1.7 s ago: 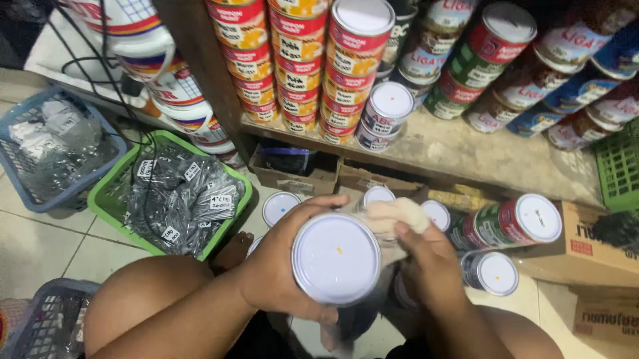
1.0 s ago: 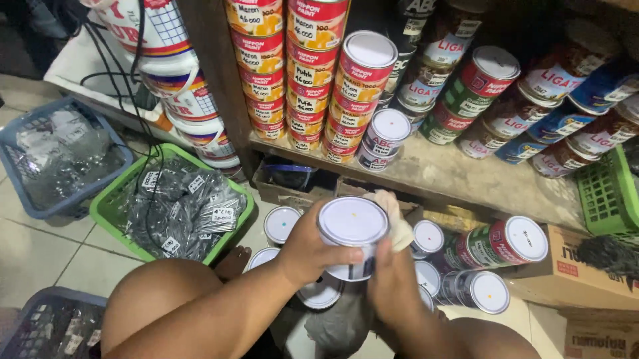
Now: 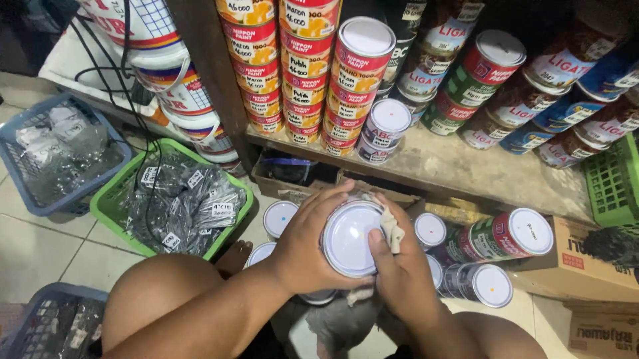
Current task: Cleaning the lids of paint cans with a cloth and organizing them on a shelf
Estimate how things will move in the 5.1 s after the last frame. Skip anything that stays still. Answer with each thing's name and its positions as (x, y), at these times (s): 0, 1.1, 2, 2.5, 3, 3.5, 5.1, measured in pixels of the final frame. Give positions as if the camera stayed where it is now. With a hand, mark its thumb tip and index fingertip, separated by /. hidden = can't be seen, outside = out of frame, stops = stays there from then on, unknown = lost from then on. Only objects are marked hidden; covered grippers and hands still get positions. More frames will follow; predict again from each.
white ABC paint can: (353, 238) (351, 220) (370, 235) (375, 231) (382, 244) (404, 280) (387, 230)
grey-beige cleaning cloth: (349, 304) (346, 299) (360, 299) (367, 293) (382, 298) (372, 326) (375, 291)
left hand: (372, 280)/(346, 198) (355, 255)/(354, 207) (370, 263)/(369, 221) (368, 239)/(356, 212) (364, 238)/(364, 228) (381, 249)/(379, 249) (374, 226)/(365, 218)
right hand: (375, 232)/(378, 198) (349, 252)/(370, 204) (372, 236)/(392, 190) (407, 238)/(403, 221) (389, 317)/(419, 235) (425, 269)/(417, 241) (407, 255)/(419, 220)

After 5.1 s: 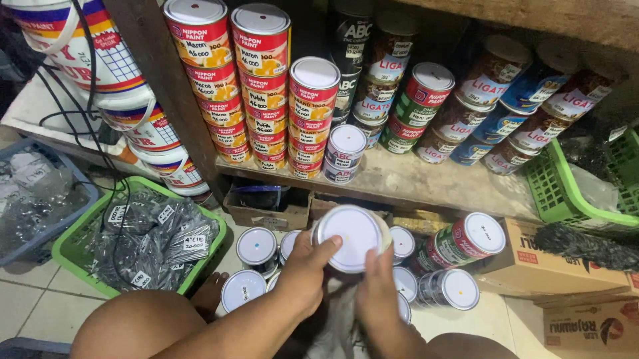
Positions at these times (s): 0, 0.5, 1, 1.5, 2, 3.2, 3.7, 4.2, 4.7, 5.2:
white ABC paint can: (347, 240) (351, 258) (347, 255) (335, 252) (339, 264) (324, 245) (328, 258) (329, 256) (331, 253) (336, 258)
grey-beige cleaning cloth: (341, 299) (344, 321) (345, 303) (332, 310) (337, 316) (330, 308) (335, 319) (340, 312) (346, 312) (353, 306)
left hand: (335, 237)/(328, 232) (337, 248)/(335, 242) (333, 251)/(327, 242) (327, 261)/(314, 245) (335, 265)/(334, 251) (325, 248)/(311, 239) (345, 275)/(320, 252) (347, 283)/(317, 255) (352, 291)/(315, 255) (356, 289)/(318, 260)
right hand: (367, 260)/(376, 228) (371, 277)/(386, 244) (375, 254)/(366, 238) (351, 277)/(367, 249) (353, 252)/(350, 233) (343, 260)/(340, 246) (349, 255)/(345, 246) (348, 254)/(350, 254) (361, 256)/(367, 258) (366, 256)/(371, 259)

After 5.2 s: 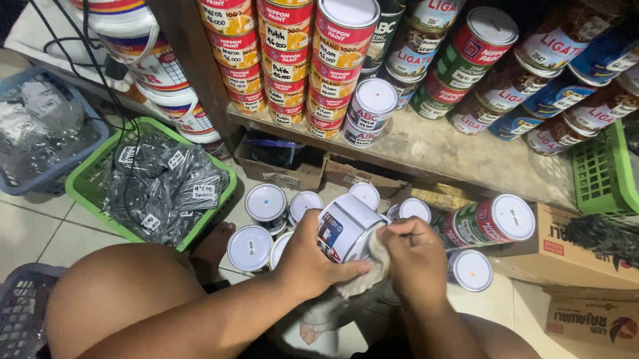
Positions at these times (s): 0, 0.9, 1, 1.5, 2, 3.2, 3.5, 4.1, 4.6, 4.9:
white ABC paint can: (348, 229) (339, 232) (339, 230) (332, 218) (338, 219) (342, 239) (342, 252) (337, 249) (347, 259) (347, 243)
grey-beige cleaning cloth: (359, 279) (331, 299) (330, 300) (344, 286) (344, 288) (344, 294) (340, 303) (345, 297) (343, 307) (345, 296)
left hand: (366, 265)/(328, 228) (352, 247)/(327, 227) (355, 251)/(328, 226) (355, 252)/(308, 202) (350, 246)/(311, 212) (344, 260)/(326, 215) (338, 262)/(335, 219) (344, 235)/(327, 213) (351, 272)/(350, 225) (349, 244)/(339, 206)
right hand: (381, 230)/(385, 234) (359, 239)/(355, 224) (358, 239)/(354, 225) (355, 250)/(351, 244) (351, 261)/(347, 253) (377, 232)/(374, 217) (364, 241)/(358, 227) (368, 236)/(367, 228) (360, 243)/(352, 234) (375, 232)/(371, 221)

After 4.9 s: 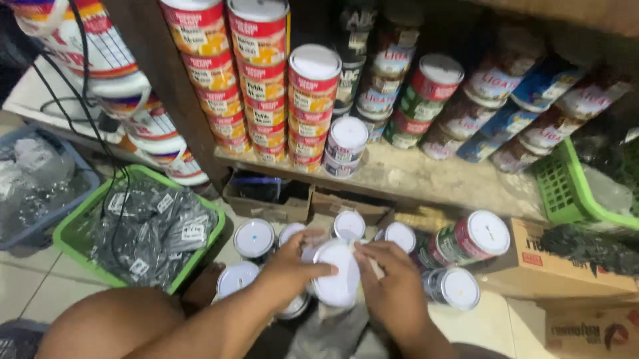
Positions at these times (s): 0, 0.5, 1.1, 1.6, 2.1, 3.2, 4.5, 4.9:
white ABC paint can: (333, 271) (339, 285) (357, 335) (344, 302) (374, 278) (322, 230) (316, 248) (319, 233)
grey-beige cleaning cloth: (334, 324) (353, 341) outside (363, 348) (382, 340) (340, 290) (329, 292) (339, 276)
left hand: (335, 272)/(324, 236) (349, 291)/(345, 246) (367, 331)/(368, 290) (348, 301)/(340, 263) (370, 286)/(344, 238) (334, 252)/(313, 201) (324, 256)/(317, 213) (329, 242)/(318, 196)
right hand: (358, 257)/(353, 247) (362, 272)/(356, 260) (375, 313)/(369, 301) (375, 294)/(366, 277) (416, 269)/(400, 265) (344, 225)/(343, 209) (326, 238)/(316, 225) (351, 225)/(347, 213)

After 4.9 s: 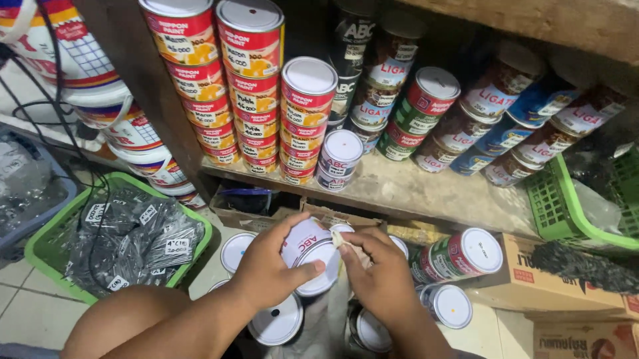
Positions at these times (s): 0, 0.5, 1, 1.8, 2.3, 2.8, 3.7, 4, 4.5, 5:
white ABC paint can: (312, 255) (319, 264) (318, 304) (319, 252) (327, 274) (324, 259) stops
grey-beige cleaning cloth: (332, 304) (338, 310) (322, 347) (330, 319) (335, 328) (332, 319) (324, 318) stops
left hand: (321, 266)/(311, 215) (325, 269)/(317, 226) (325, 305)/(339, 269) (321, 265)/(311, 228) (327, 281)/(325, 249) (328, 269)/(317, 233) (332, 267)/(313, 231) stops
right hand: (344, 248)/(341, 235) (349, 269)/(350, 254) (333, 293)/(322, 282) (356, 260)/(357, 251) (366, 250)/(364, 239) (360, 259)/(360, 254) (360, 253)/(358, 247) (360, 252)/(360, 243) (359, 256)/(360, 246) (355, 254)/(352, 238)

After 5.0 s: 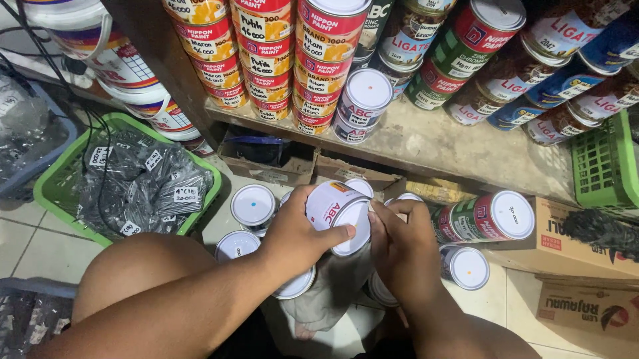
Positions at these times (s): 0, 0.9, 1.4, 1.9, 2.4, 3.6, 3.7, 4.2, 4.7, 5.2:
white ABC paint can: (339, 216) (336, 220) (334, 229) (337, 224) (339, 227) (338, 220) (352, 246) (352, 250) (342, 274) (338, 251)
grey-beige cleaning cloth: (335, 282) (333, 284) (331, 291) (332, 289) (333, 294) (339, 302) (348, 316) (354, 329) (363, 347) (372, 332)
left hand: (352, 231)/(326, 194) (349, 235)/(324, 195) (349, 244)/(336, 213) (346, 236)/(330, 196) (345, 251)/(324, 206) (330, 217)/(327, 206) (340, 236)/(336, 217) (356, 261)/(347, 219) (337, 274)/(337, 230) (331, 248)/(339, 223)
right hand: (374, 219)/(372, 201) (374, 217)/(370, 207) (360, 233)/(357, 220) (376, 223)/(376, 214) (376, 226)/(369, 214) (360, 286)/(391, 213) (388, 261)/(388, 206) (384, 263)/(397, 221) (362, 286)/(370, 221) (376, 282)/(376, 213)

